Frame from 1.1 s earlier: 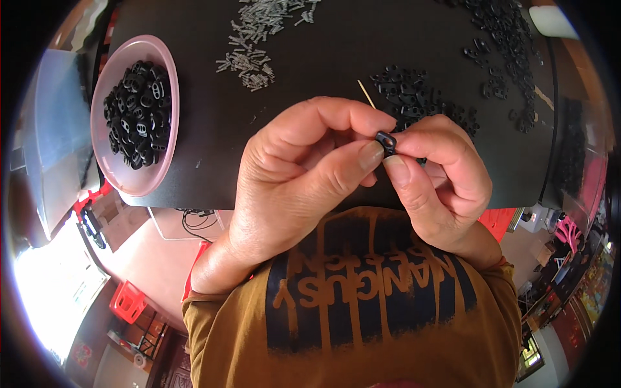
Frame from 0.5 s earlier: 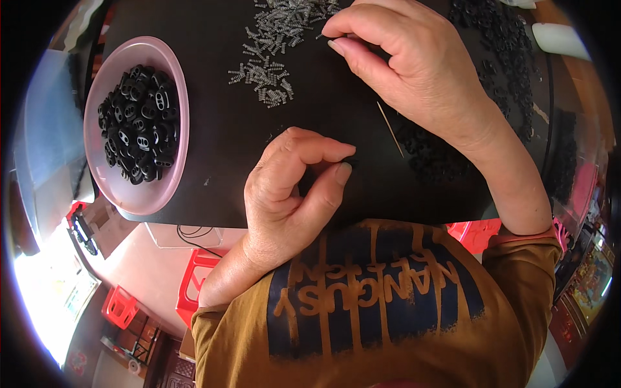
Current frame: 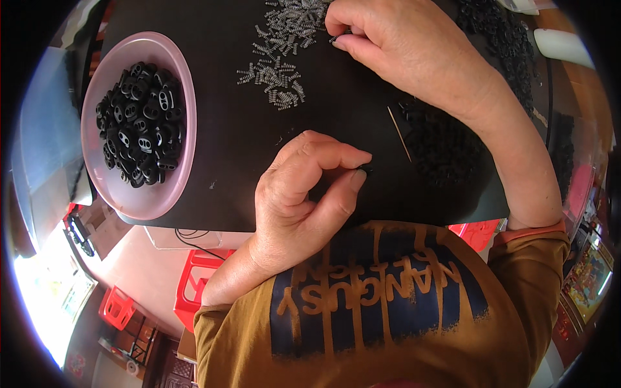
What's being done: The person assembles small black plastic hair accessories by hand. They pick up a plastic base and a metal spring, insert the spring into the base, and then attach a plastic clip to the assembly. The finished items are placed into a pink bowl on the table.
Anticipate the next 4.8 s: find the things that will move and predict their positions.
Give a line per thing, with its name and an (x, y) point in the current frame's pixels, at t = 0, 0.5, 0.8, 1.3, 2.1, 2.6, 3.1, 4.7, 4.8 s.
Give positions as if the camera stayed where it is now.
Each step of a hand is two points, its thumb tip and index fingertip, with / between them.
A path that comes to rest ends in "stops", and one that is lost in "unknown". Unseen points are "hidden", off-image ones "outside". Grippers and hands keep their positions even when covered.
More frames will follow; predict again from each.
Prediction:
black plastic two-hole insert: (366, 169) (363, 168) (351, 154) (380, 148) (382, 155) (384, 153) (391, 151) (399, 170) (399, 171)
small metal coil spring: hidden hidden (383, 71) (394, 151) (400, 163) (404, 160) (409, 157) (407, 170) (407, 171)
left hand: (350, 179)/(358, 161) (350, 177)/(355, 160) (346, 163)/(347, 141) (369, 158)/(369, 132) (371, 168)/(371, 145) (379, 168)/(379, 144) (385, 163)/(381, 138) (394, 176)/(398, 159) (394, 176)/(398, 158)
right hand: (349, 36)/(355, 32) (356, 37)/(366, 36) (391, 79)/(394, 63) (410, 154)/(415, 134) (413, 164)/(417, 149) (407, 164)/(413, 157) (422, 179)/(423, 154) (501, 124)/(500, 114) (500, 125)/(500, 114)

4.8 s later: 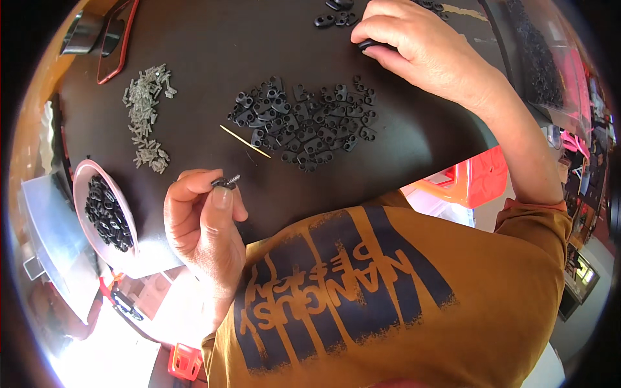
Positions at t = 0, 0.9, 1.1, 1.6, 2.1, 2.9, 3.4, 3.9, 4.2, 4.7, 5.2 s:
black plastic two-hole insert: (222, 184) (229, 168) (217, 172) (220, 169) (218, 178) (231, 171) (241, 170) (238, 171) (233, 177) (220, 179) (227, 178)
small metal coil spring: (234, 179) (246, 166) (232, 168) (234, 163) (230, 171) (234, 173) hidden hidden hidden hidden hidden
black oval plastic shell: (370, 44) (261, 119) (237, 141) (236, 166) (242, 153) (237, 163) (239, 161) (235, 163) (229, 167) stops
left hand: (218, 191)/(213, 175) (220, 181)/(220, 136) (208, 181)/(210, 141) (205, 179)/(210, 143) (208, 189)/(209, 153) (225, 185)/(223, 157) (229, 187)/(231, 154) (235, 183)/(230, 159) (242, 187)/(217, 177) (245, 200)/(224, 187) (231, 190)/(217, 159)
right hand: (375, 50)/(364, 40) (282, 101)/(254, 95) (261, 125)/(234, 110) (265, 176)/(232, 148) (260, 139)/(233, 131) (261, 167)/(232, 140) (258, 158)/(233, 142) (253, 158)/(228, 143) (247, 165)/(222, 146) (242, 161)/(220, 143) (248, 162)/(222, 144)

